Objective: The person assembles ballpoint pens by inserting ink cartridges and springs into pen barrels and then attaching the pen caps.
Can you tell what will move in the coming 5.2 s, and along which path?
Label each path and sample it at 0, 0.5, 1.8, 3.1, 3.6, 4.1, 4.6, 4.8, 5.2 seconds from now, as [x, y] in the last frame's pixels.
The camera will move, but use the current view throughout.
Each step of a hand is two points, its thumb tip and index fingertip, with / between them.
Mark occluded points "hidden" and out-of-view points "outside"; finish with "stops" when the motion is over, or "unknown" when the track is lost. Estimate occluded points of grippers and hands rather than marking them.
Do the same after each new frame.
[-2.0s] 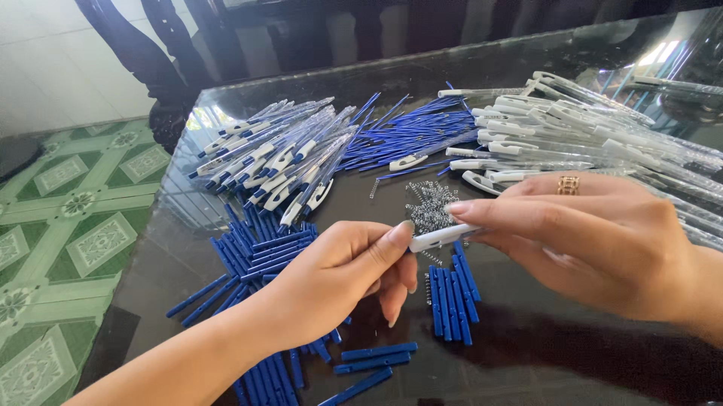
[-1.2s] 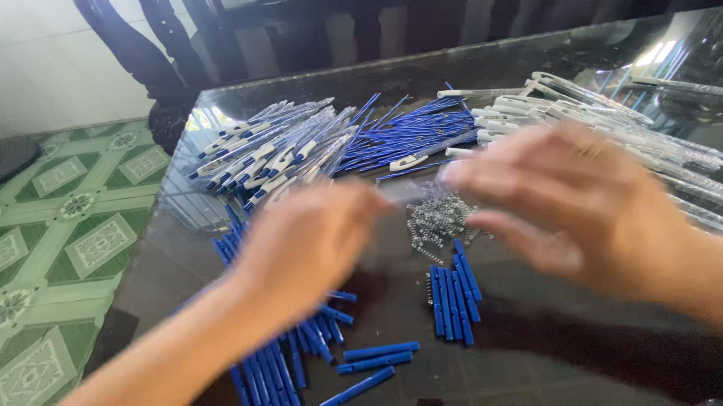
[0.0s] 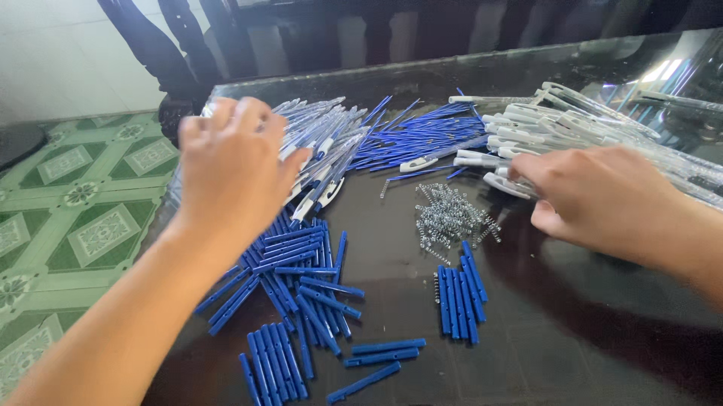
clear pen barrel with white clip: [542, 177] [520, 190] [496, 231] [512, 223] [520, 176] [531, 177] [539, 192] [555, 185] [563, 207]
small metal spring: [384, 189] [382, 196] [430, 236] hidden hidden hidden hidden hidden hidden
thin blue ink cartridge: [424, 171] [424, 171] [424, 171] [415, 186] [413, 172] [431, 179] [437, 197] [454, 191] [465, 234]
blue plastic pen plunger: [332, 286] [332, 286] [332, 286] [332, 286] [332, 286] [332, 286] [332, 286] [385, 294] [372, 276]
left hand: [307, 151]/[273, 128] [369, 221]/[391, 215] [440, 251]/[434, 232] [357, 200]/[388, 192] [334, 211]/[361, 198] [338, 208]/[365, 204] [426, 244]/[401, 209] [385, 311]/[379, 296] [406, 275]/[378, 235]
right hand: [549, 205]/[526, 179] [526, 209]/[502, 194] [475, 246]/[450, 230] [496, 214]/[453, 175] [502, 190]/[475, 165] [507, 180]/[465, 165] [535, 207]/[458, 194] [539, 186]/[488, 189] [546, 215]/[495, 225]

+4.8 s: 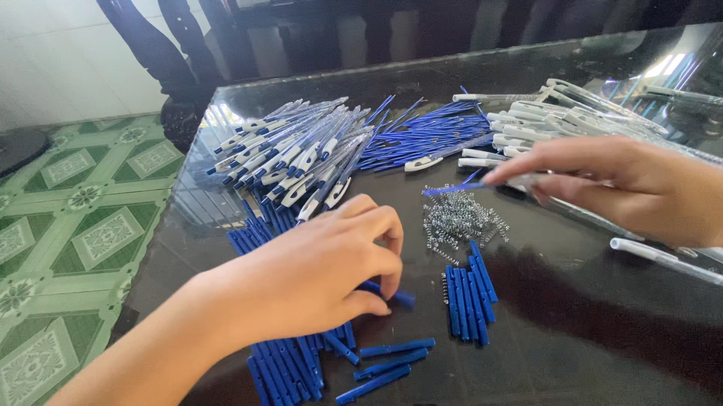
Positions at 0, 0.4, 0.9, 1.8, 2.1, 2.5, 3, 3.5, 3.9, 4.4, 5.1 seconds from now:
clear pen barrel with white clip: [559, 180] [566, 204] [555, 200] [550, 187] [547, 186] [501, 214] [502, 203] [492, 224] [492, 231] [276, 127] hidden
thin blue ink cartridge: [456, 188] [468, 232] [457, 222] [446, 201] [444, 200] hidden hidden hidden hidden hidden hidden
blue plastic pen plunger: [387, 293] [375, 275] [399, 223] [389, 207] [390, 206] [438, 222] [443, 216] [437, 236] [438, 243] hidden hidden
left hand: [388, 311]/[382, 295] [408, 274]/[380, 234] [418, 234]/[405, 218] [407, 212]/[389, 203] [411, 212]/[391, 204] [439, 227]/[429, 220] [392, 240]/[431, 191] [439, 237]/[424, 234] [456, 249]/[413, 249] [266, 134]/[244, 163] [417, 259]/[430, 232]
right hand: [542, 183]/[490, 186] [549, 211]/[498, 222] [539, 208]/[485, 214] [536, 191]/[482, 195] [533, 192]/[478, 192] [532, 234]/[453, 217] [498, 218]/[487, 194] [494, 239]/[474, 213] [500, 244]/[476, 218] [582, 165]/[580, 156] [539, 182]/[533, 170]

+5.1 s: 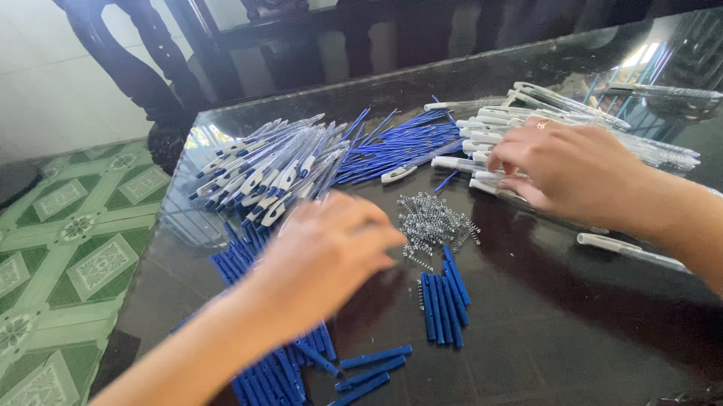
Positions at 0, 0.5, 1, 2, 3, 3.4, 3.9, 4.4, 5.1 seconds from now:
clear pen barrel with white clip: [529, 179] [492, 205] [461, 223] [530, 147] [472, 172] [444, 167] [460, 193] [451, 216] [447, 218]
small metal spring: hidden [398, 231] [415, 229] hidden hidden hidden hidden hidden hidden
thin blue ink cartridge: [446, 182] [446, 182] [446, 182] [446, 182] hidden hidden [443, 217] [415, 252] [415, 254]
blue plastic pen plunger: hidden hidden hidden hidden hidden hidden [360, 235] [386, 254] [399, 256]
left hand: [388, 268]/[399, 241] [392, 234]/[385, 241] [407, 247]/[414, 231] [350, 227]/[339, 219] [302, 242]/[294, 255] [338, 215]/[331, 204] [390, 246]/[375, 230] [405, 267]/[401, 247] [402, 263]/[400, 248]
right hand: [502, 184]/[497, 172] [478, 211]/[462, 204] [455, 235]/[433, 223] [474, 168]/[513, 171] [450, 185]/[431, 181] [419, 180]/[416, 177] [423, 237]/[402, 202] [419, 265]/[425, 235] [426, 265]/[444, 241]

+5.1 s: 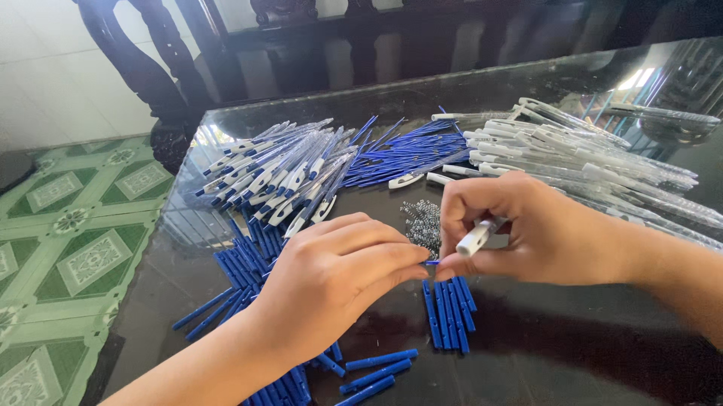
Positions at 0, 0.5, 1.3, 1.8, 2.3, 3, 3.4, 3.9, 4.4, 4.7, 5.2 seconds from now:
clear pen barrel with white clip: [489, 228] [490, 241] [521, 201] [526, 189] [530, 185] [535, 176] [533, 178] [464, 248] [465, 218] [456, 236] [457, 233]
thin blue ink cartridge: [435, 263] [438, 268] [434, 238] [447, 208] [439, 202] [436, 205] [438, 202] hidden hidden hidden hidden
blue plastic pen plunger: [420, 264] [413, 257] [402, 245] hidden hidden hidden [374, 221] [374, 261] [403, 232] [403, 247] [404, 244]
left hand: [423, 271]/[422, 256] [415, 263]/[422, 269] [422, 255]/[414, 239] [395, 229]/[394, 224] [387, 221]/[389, 218] [390, 224]/[389, 219] [388, 221]/[388, 219] [418, 273]/[402, 215] [396, 252]/[398, 214] [411, 261]/[380, 265] [408, 251]/[384, 255]
right hand: [443, 274]/[462, 251] [448, 275]/[461, 256] [460, 247]/[492, 213] [499, 199]/[466, 209] [514, 191]/[480, 202] [511, 185]/[476, 197] [508, 182]/[471, 193] [443, 267]/[410, 252] [451, 237]/[423, 208] [447, 252]/[419, 223] [452, 248]/[425, 220]

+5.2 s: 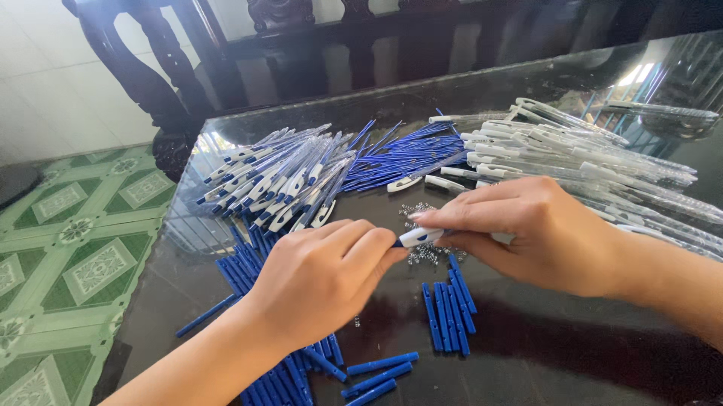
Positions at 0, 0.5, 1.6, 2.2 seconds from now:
clear pen barrel with white clip: [450, 231] [434, 207] hidden hidden
small metal spring: [354, 311] [354, 311] [354, 311] [400, 239]
clear pen barrel with white clip: hidden hidden [521, 212] [474, 229]
left hand: [403, 250]/[380, 254] [385, 230]/[384, 230] [365, 308]/[367, 302] [394, 244]/[388, 238]
right hand: [445, 245]/[418, 219] [441, 242]/[412, 191] [504, 204]/[505, 199] [456, 243]/[434, 246]

